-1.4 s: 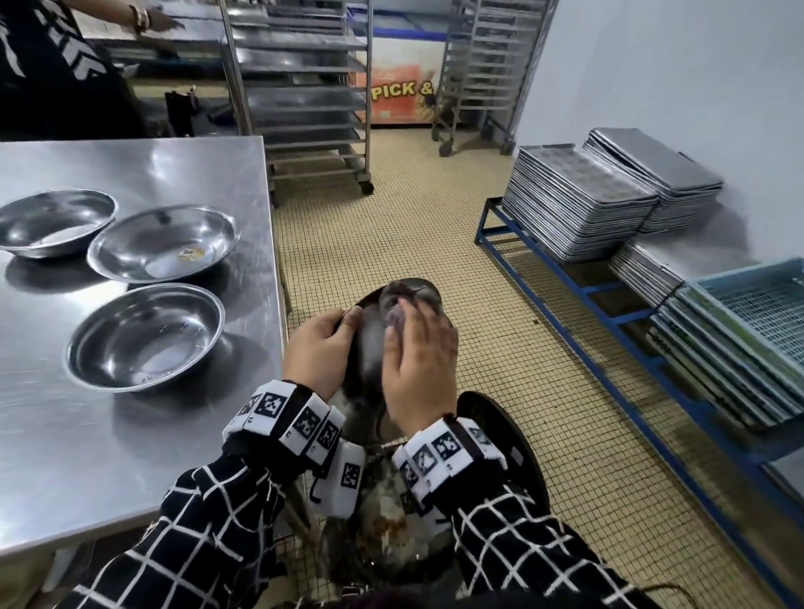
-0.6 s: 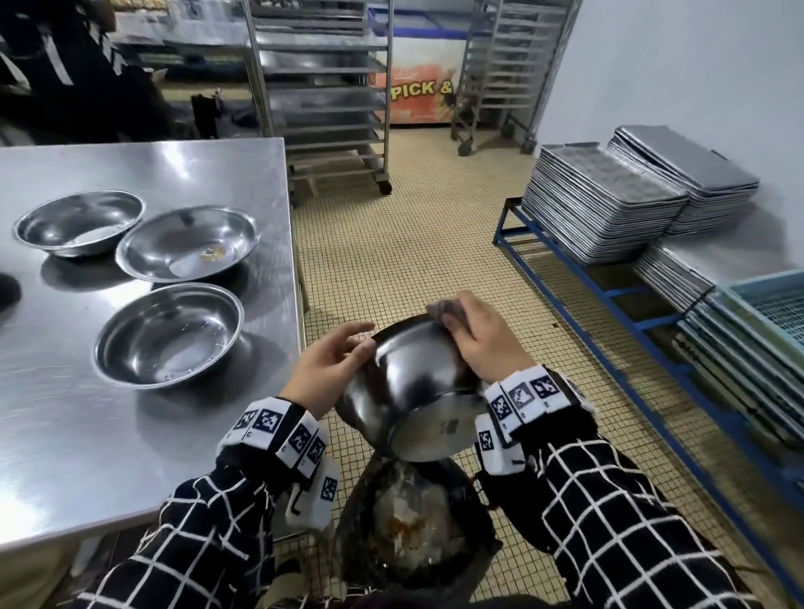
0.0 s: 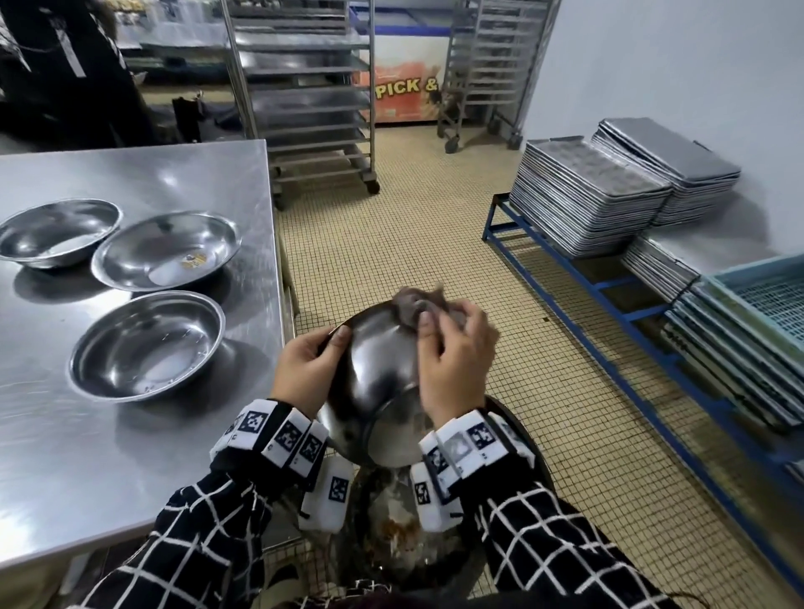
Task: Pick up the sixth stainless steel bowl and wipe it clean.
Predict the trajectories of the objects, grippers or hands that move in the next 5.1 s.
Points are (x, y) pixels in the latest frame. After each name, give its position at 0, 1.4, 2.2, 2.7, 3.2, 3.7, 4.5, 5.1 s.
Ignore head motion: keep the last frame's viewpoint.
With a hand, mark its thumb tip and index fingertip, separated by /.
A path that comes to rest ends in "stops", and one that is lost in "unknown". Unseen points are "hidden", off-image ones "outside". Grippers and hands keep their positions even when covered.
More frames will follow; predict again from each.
large stainless steel bowl: (383, 380) (404, 395) (394, 368) (399, 330) (394, 293) (374, 289) (395, 282) (388, 254)
gray-brown cloth: (421, 305) (445, 328) (482, 336) (462, 358) (475, 334) (490, 307) (380, 333) (370, 313)
left hand: (347, 328)/(354, 345) (371, 345)/(374, 329) (350, 308)/(360, 328) (350, 284)/(357, 331) (332, 291)/(311, 259) (312, 316)/(321, 320) (325, 306)/(332, 307) (316, 290)/(324, 292)
right hand: (435, 317)/(435, 321) (442, 325)/(448, 333) (493, 334)/(485, 322) (485, 326)/(458, 338) (467, 330)/(466, 323) (495, 308)/(493, 311) (406, 340)/(389, 337) (392, 328)/(370, 313)

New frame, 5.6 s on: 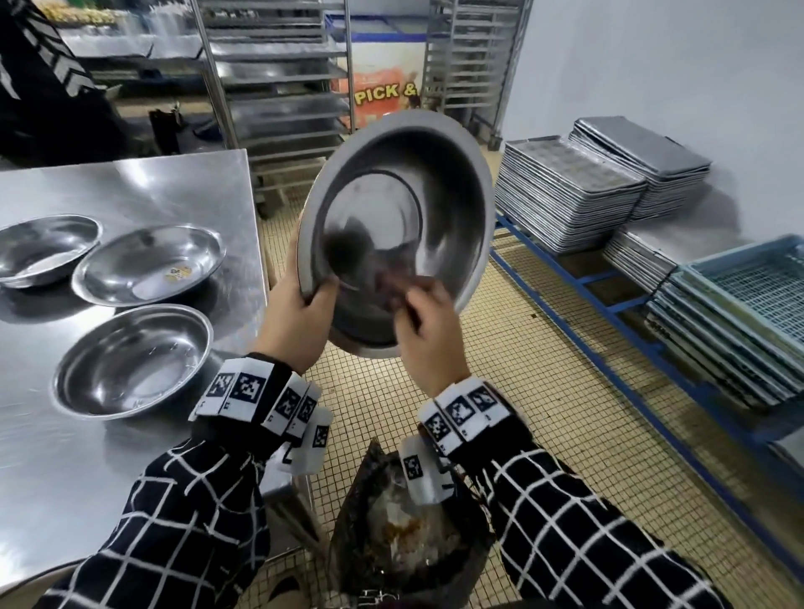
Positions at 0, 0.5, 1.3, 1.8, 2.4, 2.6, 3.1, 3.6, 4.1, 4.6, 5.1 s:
large stainless steel bowl: (396, 232) (383, 230) (380, 280) (356, 253) (368, 289) (368, 283) (368, 272) (381, 299) (353, 269) (381, 308) (359, 271)
gray-brown cloth: (396, 288) (344, 312) (491, 256) (455, 313) (376, 329) (396, 317) (448, 275) (475, 281) (465, 292) (372, 352) (375, 344)
left hand: (329, 276)/(321, 253) (322, 268)/(307, 244) (305, 302)/(312, 296) (309, 325)/(314, 321) (307, 320)/(313, 302) (305, 316)/(311, 296) (311, 318)/(316, 309) (317, 317)/(305, 301) (318, 329)/(320, 324) (317, 328)/(324, 320) (302, 319)/(301, 297)
right hand: (386, 306)/(376, 292) (362, 330)/(348, 308) (469, 266)/(480, 257) (452, 297)/(451, 304) (382, 353)/(375, 331) (377, 346)/(374, 337) (436, 304)/(452, 271) (460, 294)/(470, 287) (442, 302)/(452, 298) (368, 386)/(358, 359) (364, 371)/(355, 355)

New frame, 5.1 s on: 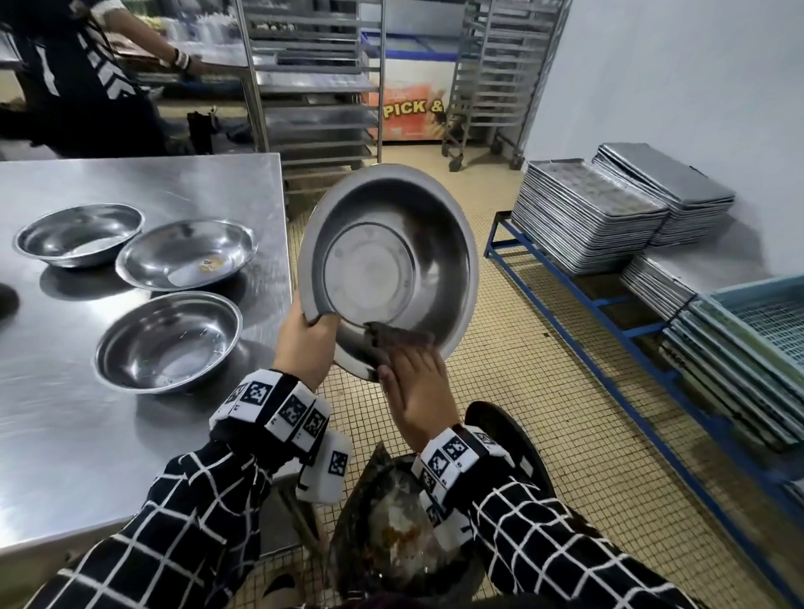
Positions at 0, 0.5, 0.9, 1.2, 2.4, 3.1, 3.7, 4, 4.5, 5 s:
large stainless steel bowl: (388, 270) (399, 325) (401, 271) (371, 269) (402, 305) (393, 291) (364, 278) (374, 294) (368, 270) (387, 301)
gray-brown cloth: (397, 340) (484, 294) (482, 316) (447, 333) (461, 309) (479, 314) (438, 287) (369, 343) (391, 328) (470, 274)
left hand: (332, 311)/(333, 291) (339, 341)/(339, 333) (368, 329)/(349, 312) (332, 323)/(315, 295) (342, 316)/(356, 306) (340, 323)/(305, 286) (318, 307)/(318, 291) (318, 297)/(320, 286) (305, 290)/(312, 281) (327, 318)/(334, 305)
right hand: (386, 365)/(377, 351) (467, 303)/(483, 290) (461, 320)/(470, 322) (438, 327)/(443, 334) (440, 345)/(450, 307) (461, 324)/(470, 321) (405, 306)/(416, 284) (363, 368)/(352, 347) (379, 341)/(370, 329) (460, 291)/(481, 267)

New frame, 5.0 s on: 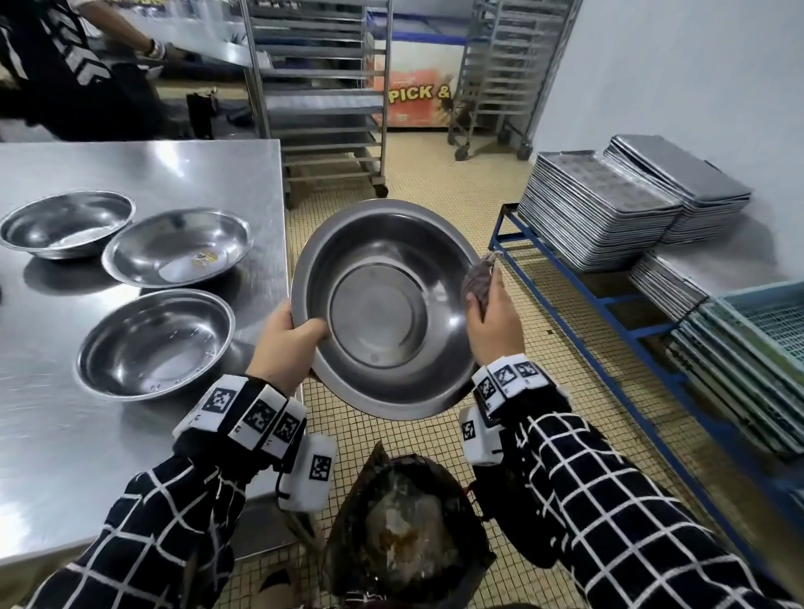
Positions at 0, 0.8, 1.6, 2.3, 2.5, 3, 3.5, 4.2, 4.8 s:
large stainless steel bowl: (389, 309) (395, 309) (384, 309) (395, 304) (403, 289) (391, 299) (400, 275) (402, 246) (322, 261)
gray-brown cloth: (479, 280) (499, 301) (492, 308) (507, 286) (492, 328) (499, 291) (490, 311) (499, 284) (431, 291)
left hand: (324, 328)/(332, 314) (326, 311)/(354, 319) (309, 304)/(341, 309) (321, 291)/(346, 302) (356, 311)/(359, 325) (319, 287)/(343, 297) (367, 314)/(349, 308) (380, 299)/(360, 289) (277, 310)/(290, 315)
right hand: (467, 298)/(491, 272) (489, 301)/(493, 308) (480, 302)/(480, 313) (495, 284)/(497, 294) (479, 320)/(481, 330) (487, 289)/(490, 296) (477, 304)/(486, 307) (481, 284)/(489, 282) (413, 285)/(428, 284)

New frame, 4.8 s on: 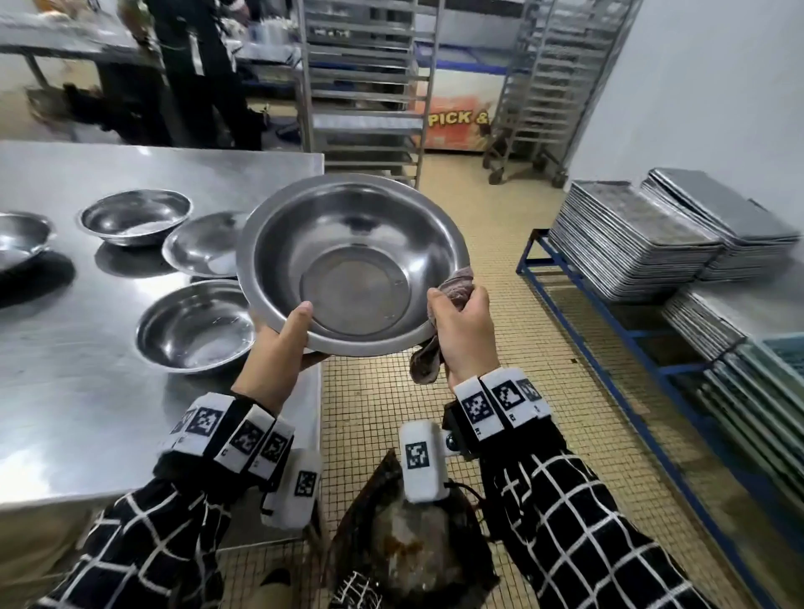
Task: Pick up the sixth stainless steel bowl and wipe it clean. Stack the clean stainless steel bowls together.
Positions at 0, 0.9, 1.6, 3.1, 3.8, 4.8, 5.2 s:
large stainless steel bowl: (353, 264) (27, 372) (28, 390) stops
gray-brown cloth: (452, 296) (100, 385) (125, 423) (130, 386) (130, 386) hidden hidden
wide steel bowl with yellow sticker: (211, 244) (211, 244) (211, 244) (231, 249) (178, 228) (22, 378) (35, 385)
left hand: (312, 300)/(322, 307) outside outside (165, 245)/(169, 252) (77, 234)/(84, 220) outside outside
right hand: (436, 288)/(449, 289) (64, 390)/(80, 377) (107, 385)/(115, 382) unknown

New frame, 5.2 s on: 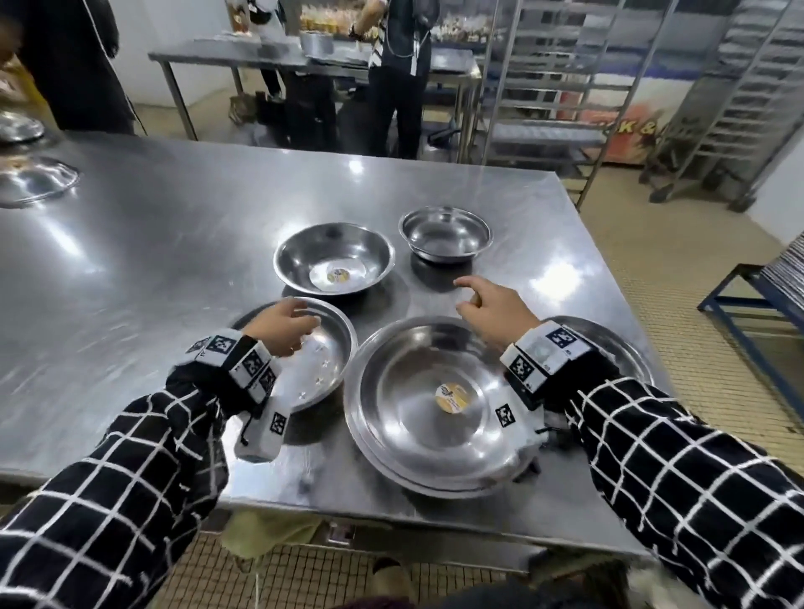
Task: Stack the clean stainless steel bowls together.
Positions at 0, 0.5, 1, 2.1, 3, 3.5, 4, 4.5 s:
steel bowl with yellow sticker: (334, 259) (333, 259) (330, 249) (440, 382) (439, 395) stops
steel bowl with embossed base: (297, 354) (297, 354) (297, 354) (297, 354) (292, 352) (288, 356) (275, 299) (410, 323)
left hand: (315, 324)/(312, 313) (283, 275)/(279, 280) (278, 274)/(277, 273) (365, 403)/(360, 398) (257, 356)/(241, 339) (230, 398)/(205, 406) (205, 330)/(200, 325) (328, 331)/(327, 334)

